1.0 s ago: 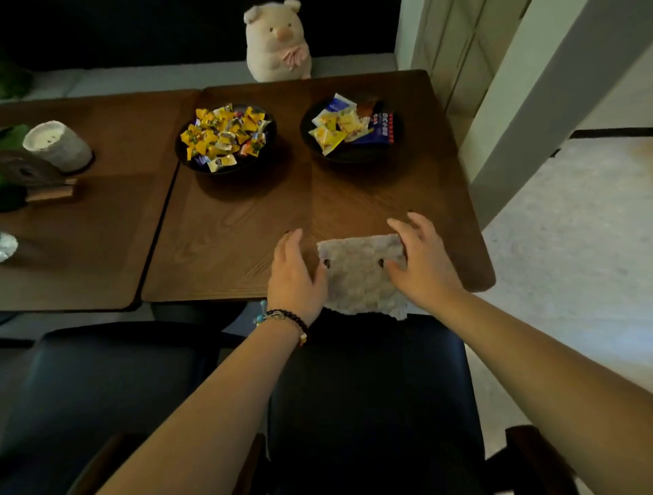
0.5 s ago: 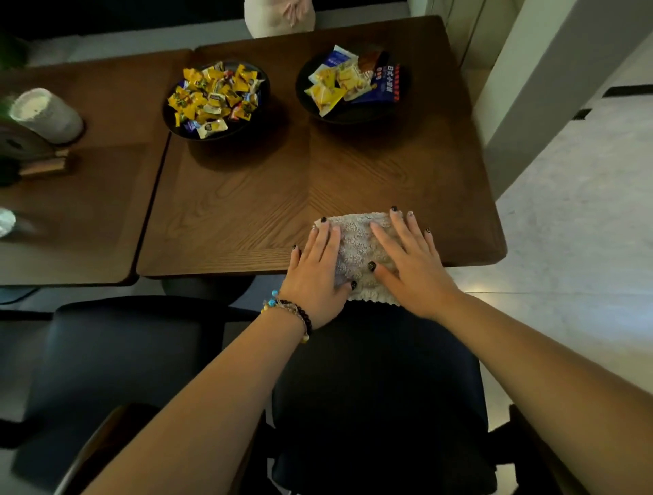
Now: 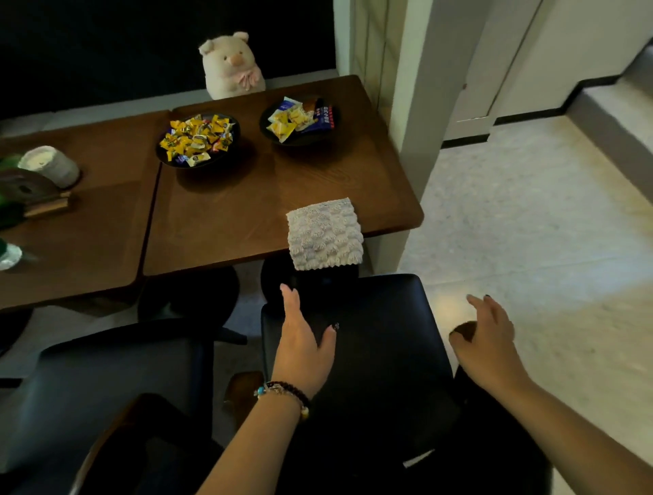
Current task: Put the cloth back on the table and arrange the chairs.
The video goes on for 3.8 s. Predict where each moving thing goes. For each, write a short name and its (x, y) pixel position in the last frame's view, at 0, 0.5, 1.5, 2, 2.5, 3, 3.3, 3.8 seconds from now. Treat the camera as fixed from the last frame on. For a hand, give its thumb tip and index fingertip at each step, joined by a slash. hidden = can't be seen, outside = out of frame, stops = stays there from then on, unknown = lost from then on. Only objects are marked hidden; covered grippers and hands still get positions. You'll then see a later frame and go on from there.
black chair with wooden armrests: (362, 388) (367, 388) (341, 400) (340, 399) (355, 384) stops
black chair with wooden armrests: (107, 418) (107, 418) (107, 418) (107, 418) (107, 418) (97, 446) (103, 436) (125, 431)
left hand: (334, 327)/(284, 281) (430, 434)/(368, 391) (457, 422)/(420, 439) (406, 410)/(382, 394) (158, 486)/(115, 440) outside outside outside
right hand: (450, 334)/(467, 299) (495, 430)/(538, 404) (475, 428)/(483, 418) (455, 420)/(468, 403) (289, 473)/(295, 417) outside outside outside

